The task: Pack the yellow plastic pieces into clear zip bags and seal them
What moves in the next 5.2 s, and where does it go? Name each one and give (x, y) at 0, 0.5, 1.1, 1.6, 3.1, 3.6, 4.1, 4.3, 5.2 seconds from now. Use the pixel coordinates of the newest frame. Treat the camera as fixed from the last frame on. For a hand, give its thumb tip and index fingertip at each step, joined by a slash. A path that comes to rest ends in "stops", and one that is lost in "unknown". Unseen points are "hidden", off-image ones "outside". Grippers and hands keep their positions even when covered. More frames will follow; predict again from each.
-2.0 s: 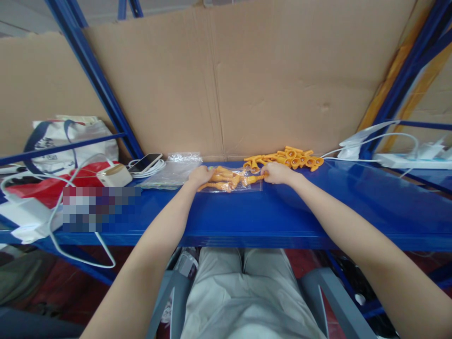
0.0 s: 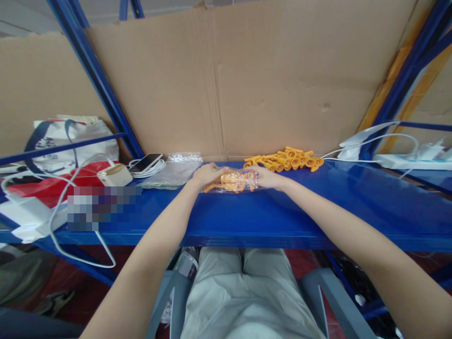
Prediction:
clear zip bag with colorful header: (229, 181) (229, 180) (228, 180) (228, 180) (236, 196) (238, 194) stops
left hand: (227, 167)/(217, 170) (222, 161)/(217, 170) (221, 168)/(216, 170) (219, 163)/(215, 169) (228, 172)/(228, 169) (226, 173)/(224, 173) (228, 174)/(226, 171) (226, 176)/(227, 174) (221, 171)/(226, 176)
right hand: (245, 183)/(237, 175) (246, 180)/(246, 174) (243, 184)/(240, 178) (245, 184)/(236, 175) (256, 167)/(265, 178) (256, 173)/(258, 175) (259, 174)/(257, 172) (260, 174)/(259, 173) (255, 171)/(264, 182)

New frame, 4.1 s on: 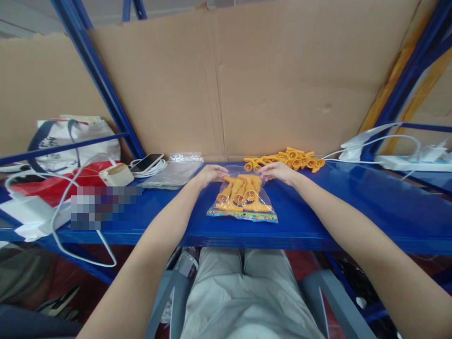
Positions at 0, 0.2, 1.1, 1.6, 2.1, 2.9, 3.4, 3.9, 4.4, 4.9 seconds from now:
clear zip bag with colorful header: (242, 196) (244, 196) (242, 194) (243, 197) (250, 181) (361, 157) (368, 169) (369, 170) (366, 169) (372, 170)
left hand: (229, 175)/(227, 172) (227, 176)/(228, 174) (222, 172)/(227, 176) (227, 167)/(233, 173) (221, 158)/(228, 161) (211, 159)/(217, 161) (212, 160)/(218, 162) (213, 161)/(220, 162) stops
right hand: (260, 175)/(258, 173) (261, 175)/(260, 174) (256, 172)/(265, 183) (249, 176)/(250, 179) (259, 163)/(257, 161) (378, 162)/(383, 153) (376, 175)/(384, 171) (338, 168)/(359, 162) (344, 169)/(363, 166) (351, 170)/(373, 165)

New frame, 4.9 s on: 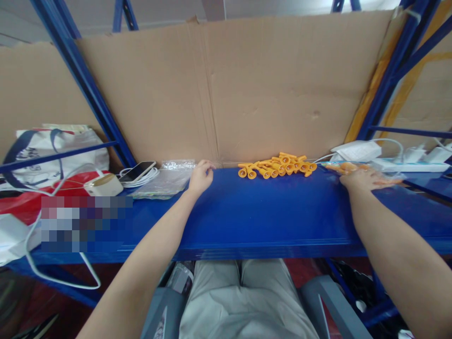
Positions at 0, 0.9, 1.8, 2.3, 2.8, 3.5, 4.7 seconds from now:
clear zip bag with colorful header: hidden (167, 178) (167, 178) (165, 179) (188, 178) (225, 177) (223, 178)
left hand: (209, 169)/(216, 171) (201, 178)/(201, 172) (191, 186)/(190, 182) (188, 185)/(189, 180) unknown
right hand: (342, 173)/(362, 168) (333, 168)/(343, 162) (279, 174)/(271, 170) (277, 178)/(269, 174) (276, 179)/(268, 174) (277, 179)/(268, 174) (248, 174)/(253, 170)

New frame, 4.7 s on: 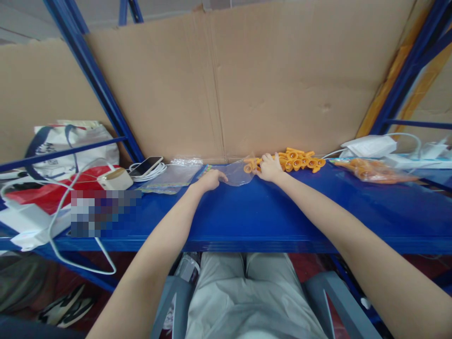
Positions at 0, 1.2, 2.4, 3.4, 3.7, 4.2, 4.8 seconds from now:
clear zip bag with colorful header: (229, 173) (227, 173) (229, 177) (218, 176) (218, 176) (223, 172) (224, 178)
yellow plastic piece: (256, 164) (258, 162) (263, 170) (260, 171) (256, 169) (241, 173) (236, 173)
left hand: (213, 183)/(228, 182) (219, 183)/(228, 177) (216, 178)/(223, 176) (246, 184)/(241, 188) (244, 183)/(244, 184) (246, 183)/(246, 185) (203, 165)/(194, 159)
right hand: (254, 170)/(258, 165) (264, 155)/(267, 156) (275, 165)/(272, 163) (268, 168)/(268, 166) (259, 173)/(260, 168) (249, 181)/(247, 172) (245, 182)/(246, 171)

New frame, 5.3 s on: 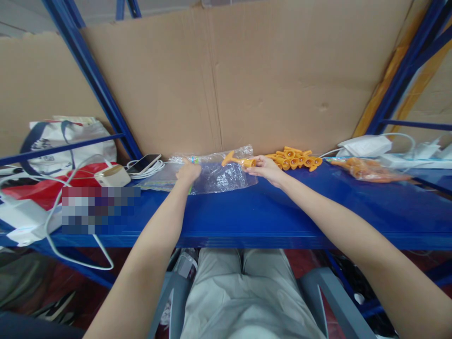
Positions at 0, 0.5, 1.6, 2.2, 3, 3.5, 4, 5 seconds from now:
clear zip bag with colorful header: (223, 171) (231, 161) (242, 164) (245, 169) (243, 176) (231, 175) (219, 172) (222, 173)
yellow plastic piece: (238, 161) (247, 153) (238, 169) (233, 173) (231, 181) (216, 180) (205, 177) (208, 178)
yellow plastic piece: hidden hidden hidden hidden hidden (253, 165) (249, 165) (258, 153)
left hand: (199, 165)/(185, 158) (204, 169)/(208, 170) (214, 169)/(219, 166) (220, 171)/(223, 167) (223, 167)/(224, 171) (209, 170)/(211, 171) (195, 168)/(193, 167) unknown
right hand: (244, 171)/(250, 162) (251, 162)/(258, 154) (250, 179)/(252, 169) (246, 181)/(247, 173) (244, 186)/(240, 182) (258, 161)/(257, 159) (244, 163)/(242, 165) (265, 150)/(266, 148)

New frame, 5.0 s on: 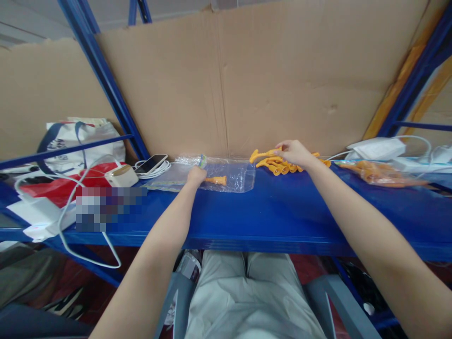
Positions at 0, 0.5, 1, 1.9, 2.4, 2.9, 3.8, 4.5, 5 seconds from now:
clear zip bag with colorful header: (228, 174) (229, 175) (242, 179) (243, 182) (243, 182) (244, 182) (244, 185) (244, 185) (238, 178)
yellow plastic piece: (213, 178) (214, 179) (227, 183) (233, 186) (234, 185) (232, 187) (230, 189) (230, 189) (223, 186)
yellow plastic piece: (265, 154) (256, 173) (243, 173) (242, 175) (241, 174) (241, 175) (240, 175) (240, 175) (230, 172)
right hand: (272, 152)/(273, 150) (259, 172)/(262, 172) (249, 177)/(253, 175) (247, 180)/(248, 177) (249, 179)/(247, 173) (243, 186)/(244, 186) (246, 182)/(244, 181) (247, 183)/(242, 183) (274, 167)/(271, 166)

